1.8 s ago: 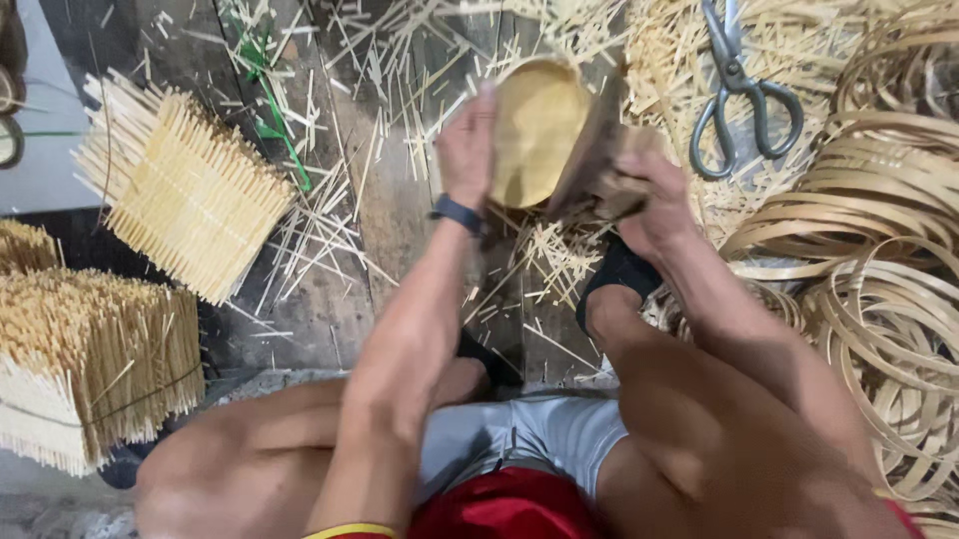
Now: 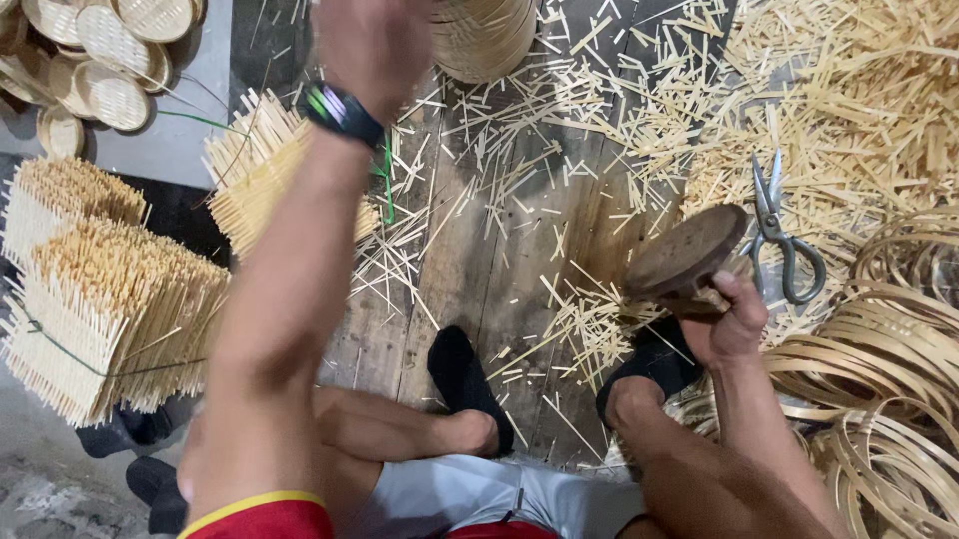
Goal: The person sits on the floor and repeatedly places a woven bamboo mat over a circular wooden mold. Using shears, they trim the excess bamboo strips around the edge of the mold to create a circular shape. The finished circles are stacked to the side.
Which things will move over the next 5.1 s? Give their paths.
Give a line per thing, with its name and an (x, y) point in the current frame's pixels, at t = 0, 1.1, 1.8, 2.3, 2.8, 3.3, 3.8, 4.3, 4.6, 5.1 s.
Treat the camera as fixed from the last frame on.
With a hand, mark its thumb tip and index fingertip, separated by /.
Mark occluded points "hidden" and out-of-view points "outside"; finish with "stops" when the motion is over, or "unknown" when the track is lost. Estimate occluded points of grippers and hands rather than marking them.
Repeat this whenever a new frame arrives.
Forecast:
round wooden mold: (686, 262) (601, 214) (601, 214) hidden hidden hidden hidden hidden hidden hidden
woven bamboo mat: (285, 177) (294, 176) (416, 145) (615, 208) (604, 209) (613, 209) stops
thin bamboo ring: hidden hidden hidden hidden hidden hidden hidden (855, 261) (699, 401) (681, 400)
left hand: (443, 37)/(441, 21) (341, 220)/(335, 212) (449, 206)/(443, 207) (553, 244)/(534, 213) (534, 221)/(529, 214) (496, 188)/(484, 171) (552, 184)/(544, 163) (818, 425)/(851, 369) (683, 285)/(706, 266) (623, 198)/(613, 291)
right hand: (722, 275)/(691, 242) (663, 254)/(649, 265) (686, 238)/(659, 246) (645, 237)/(654, 222) (651, 243)/(670, 227) outside outside outside (729, 363)/(764, 323) (646, 296)/(661, 296)

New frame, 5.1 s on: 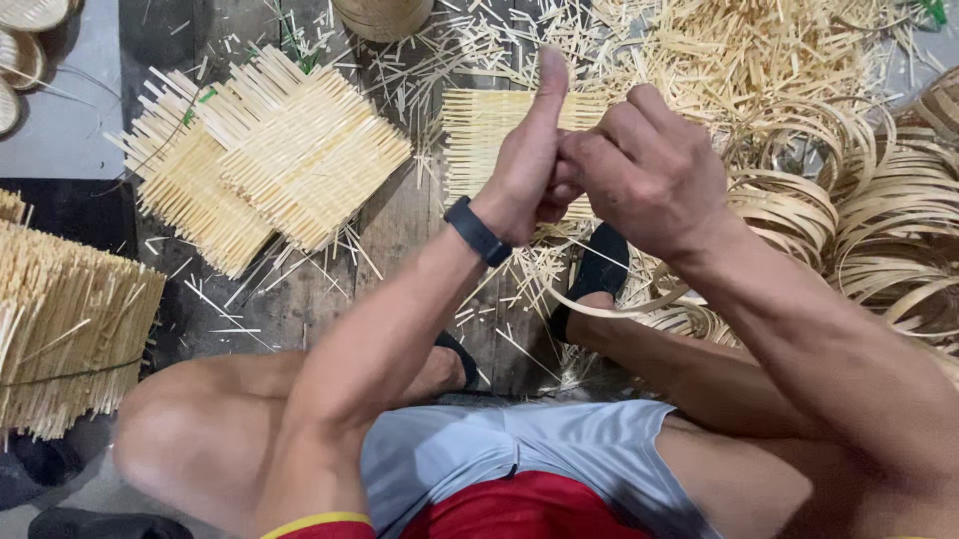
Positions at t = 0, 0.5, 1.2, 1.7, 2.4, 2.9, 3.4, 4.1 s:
woven bamboo mat: (502, 150) (502, 150) (502, 150) (502, 150) (502, 150) (502, 150) (502, 150) (528, 136)
thin bamboo ring: (614, 232) (561, 111) (536, 150) (535, 164) (506, 158) (509, 159) (509, 160) (521, 149)
left hand: (539, 60)/(543, 160) (456, 56)/(483, 43) (478, 79)/(465, 118) (464, 100)/(471, 129) (453, 158)/(446, 154) (455, 168)/(446, 156) (458, 154)/(449, 153) (508, 102)/(508, 97)
right hand: (571, 150)/(583, 144) (684, 49)/(628, 90) (610, 101)/(627, 146) (584, 121)/(596, 148) (560, 149)/(565, 143) (562, 144)/(567, 140) (559, 149)/(565, 149) (482, 203)/(486, 145)

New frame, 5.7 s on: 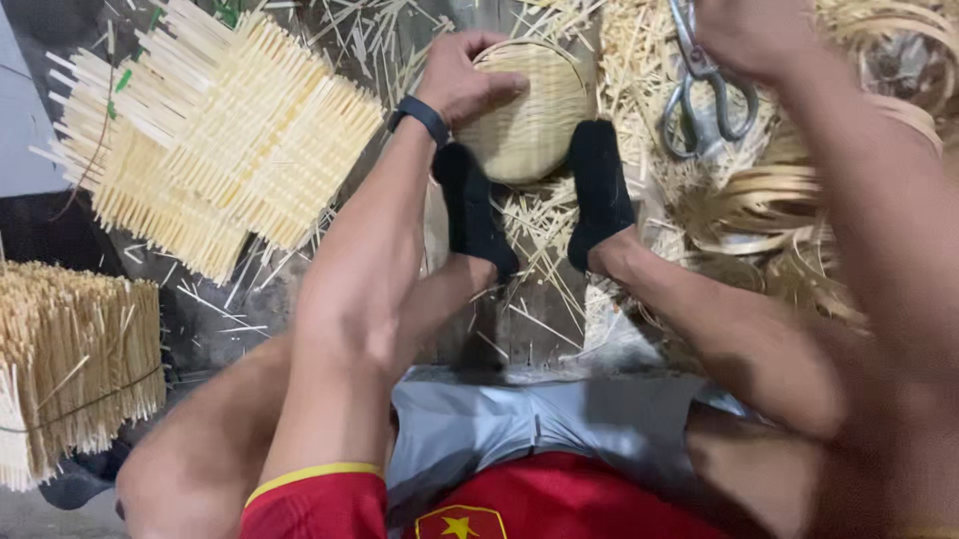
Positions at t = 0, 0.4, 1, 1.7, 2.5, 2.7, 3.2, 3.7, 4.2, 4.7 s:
round wooden mold: hidden (504, 123) (527, 106) (526, 111) (542, 111) (550, 112) (551, 118) (546, 118) (534, 117) (535, 119)
metal shears: (700, 78) (691, 89) (759, 133) (654, 95) (638, 104) (626, 94) (620, 92) (636, 93) (621, 90) (619, 89)
woven bamboo mat: (523, 112) (517, 130) (535, 108) (526, 114) (539, 103) (544, 103) (549, 108) (542, 111) stops
thin bamboo ring: (523, 111) (509, 127) (524, 106) (521, 111) (538, 111) (544, 112) (549, 118) (541, 118) (531, 117) (533, 116)
left hand: (511, 71)/(506, 50) (494, 196)/(491, 180) (536, 154)/(512, 60) (534, 163)/(514, 84) (566, 142)/(513, 84) (564, 148)/(533, 76) (545, 168)/(563, 88) (560, 163)/(561, 98) (564, 141)/(500, 79) (560, 154)/(526, 72)
right hand: (691, 4)/(693, 10) (674, 134)/(704, 121) (740, 167)/(741, 165) (610, 137)/(616, 151) (650, 135)/(677, 124) (637, 136)/(675, 116) (645, 128)/(674, 108) (648, 122)/(678, 106) (647, 118)/(669, 101) (644, 113)/(666, 93)

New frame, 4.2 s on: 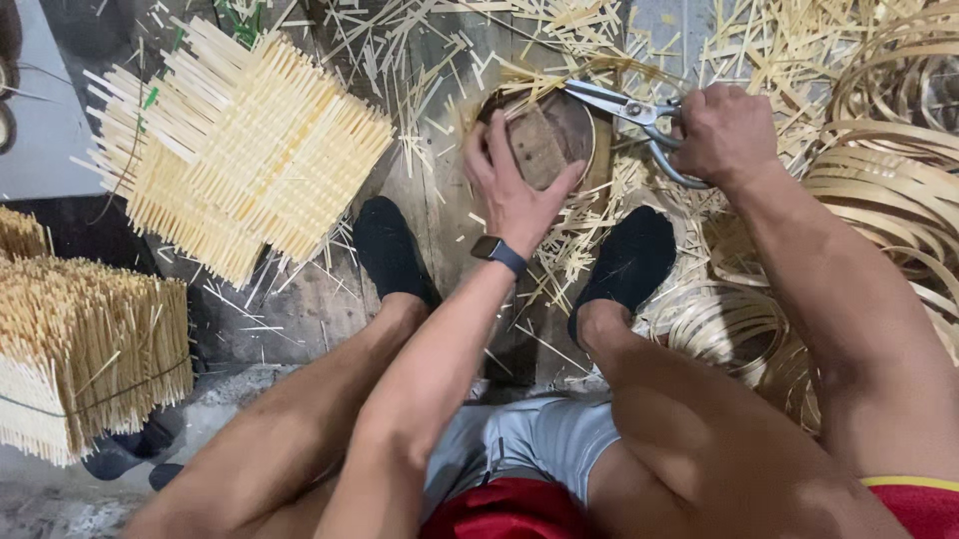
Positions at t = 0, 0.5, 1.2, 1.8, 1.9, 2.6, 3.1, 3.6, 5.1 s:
round wooden mold: (541, 142) (544, 143) (550, 148) (557, 149) (550, 142) (557, 147) (551, 154) (564, 164) (579, 167)
metal shears: (641, 115) (637, 115) (643, 125) (646, 121) (654, 117) (635, 106) (763, 52) stops
woven bamboo mat: (541, 138) (543, 137) (544, 139) (553, 146) (544, 139) (551, 144) (552, 145) (568, 150) (558, 143)
thin bamboo ring: (538, 142) (541, 140) (546, 145) (553, 146) (544, 139) (551, 144) (552, 145) (568, 150) (558, 143)
left hand: (572, 171)/(503, 106) (568, 182)/(531, 99) (569, 183)/(541, 108) (542, 195)/(566, 111) (566, 192)/(560, 113) (567, 204)/(587, 140) (525, 98)/(513, 90) (555, 93)/(549, 83) (540, 155)/(534, 124)
right hand: (674, 138)/(702, 120) (671, 133)/(698, 111) (677, 162)/(726, 132) (670, 138)/(705, 121) (675, 140)/(710, 124) (656, 142)/(700, 102) (702, 114)/(789, 72) (618, 129)/(623, 138) (578, 181)/(613, 141)

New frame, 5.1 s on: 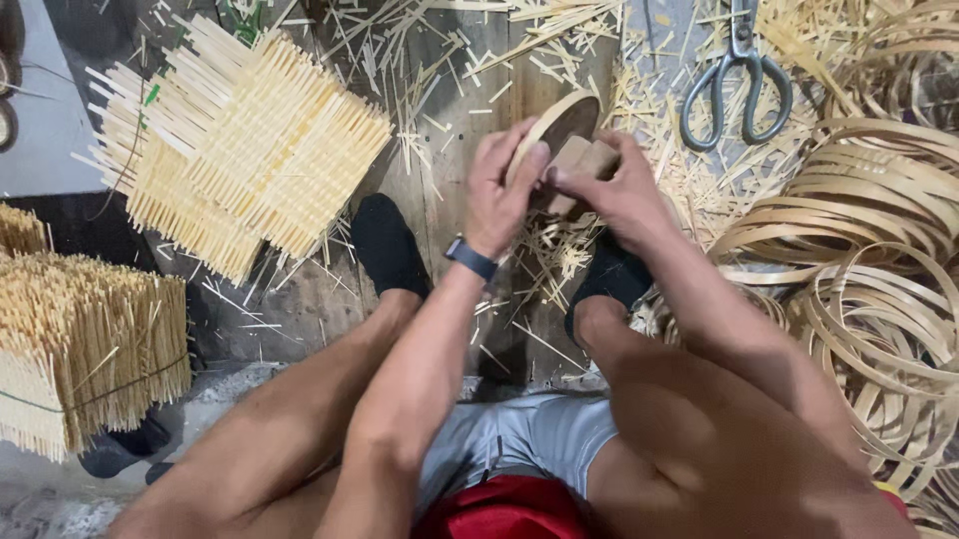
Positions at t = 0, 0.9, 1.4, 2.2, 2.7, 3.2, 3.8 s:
round wooden mold: (569, 162) (657, 158) (629, 152) (608, 73) outside outside outside
woven bamboo mat: (548, 138) (494, 125) (396, 34) outside outside hidden hidden
thin bamboo ring: (548, 138) (494, 126) (396, 34) outside outside hidden hidden
left hand: (529, 149)/(524, 119) (519, 195)/(529, 159) unknown
right hand: (567, 174)/(603, 135) (683, 162)/(676, 143) (658, 151)/(655, 145) (612, 105)/outside outside outside outside

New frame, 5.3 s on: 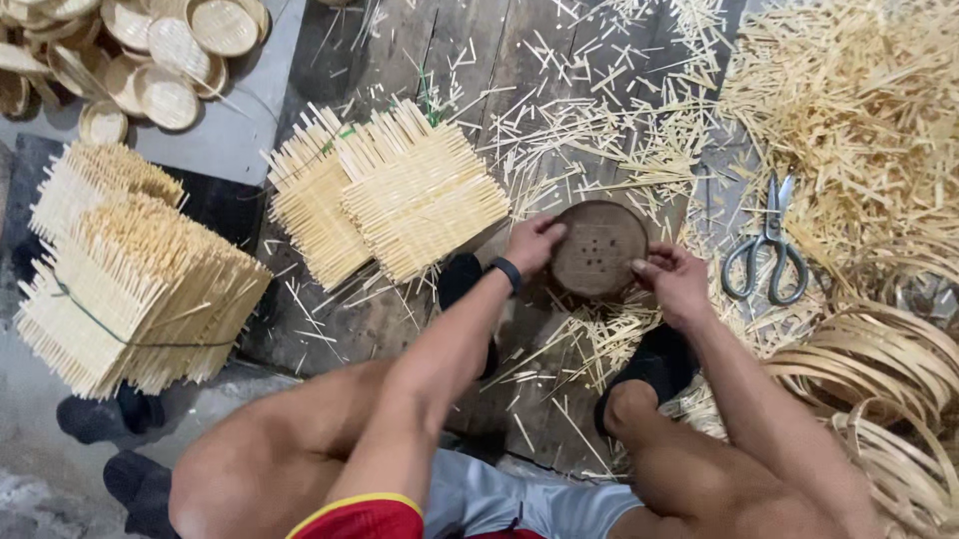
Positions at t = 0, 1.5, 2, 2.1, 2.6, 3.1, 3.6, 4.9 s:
woven bamboo mat: (424, 201) (598, 247) (602, 253) (609, 256) stops
thin bamboo ring: hidden hidden hidden hidden hidden hidden (672, 252) (602, 240)
left hand: (563, 225)/(560, 214) (549, 245)/(525, 223) (542, 252)/(530, 241) (532, 241)/(512, 228) (494, 195)/(471, 178) (733, 245)/(733, 232) (587, 193)/(594, 212) (550, 229)/(543, 219)
right hand: (638, 261)/(647, 244) (633, 271)/(642, 260) (737, 269)/(760, 262) (865, 300)/(888, 295) outside outside (777, 207)/(750, 246) (657, 248)/(667, 232)

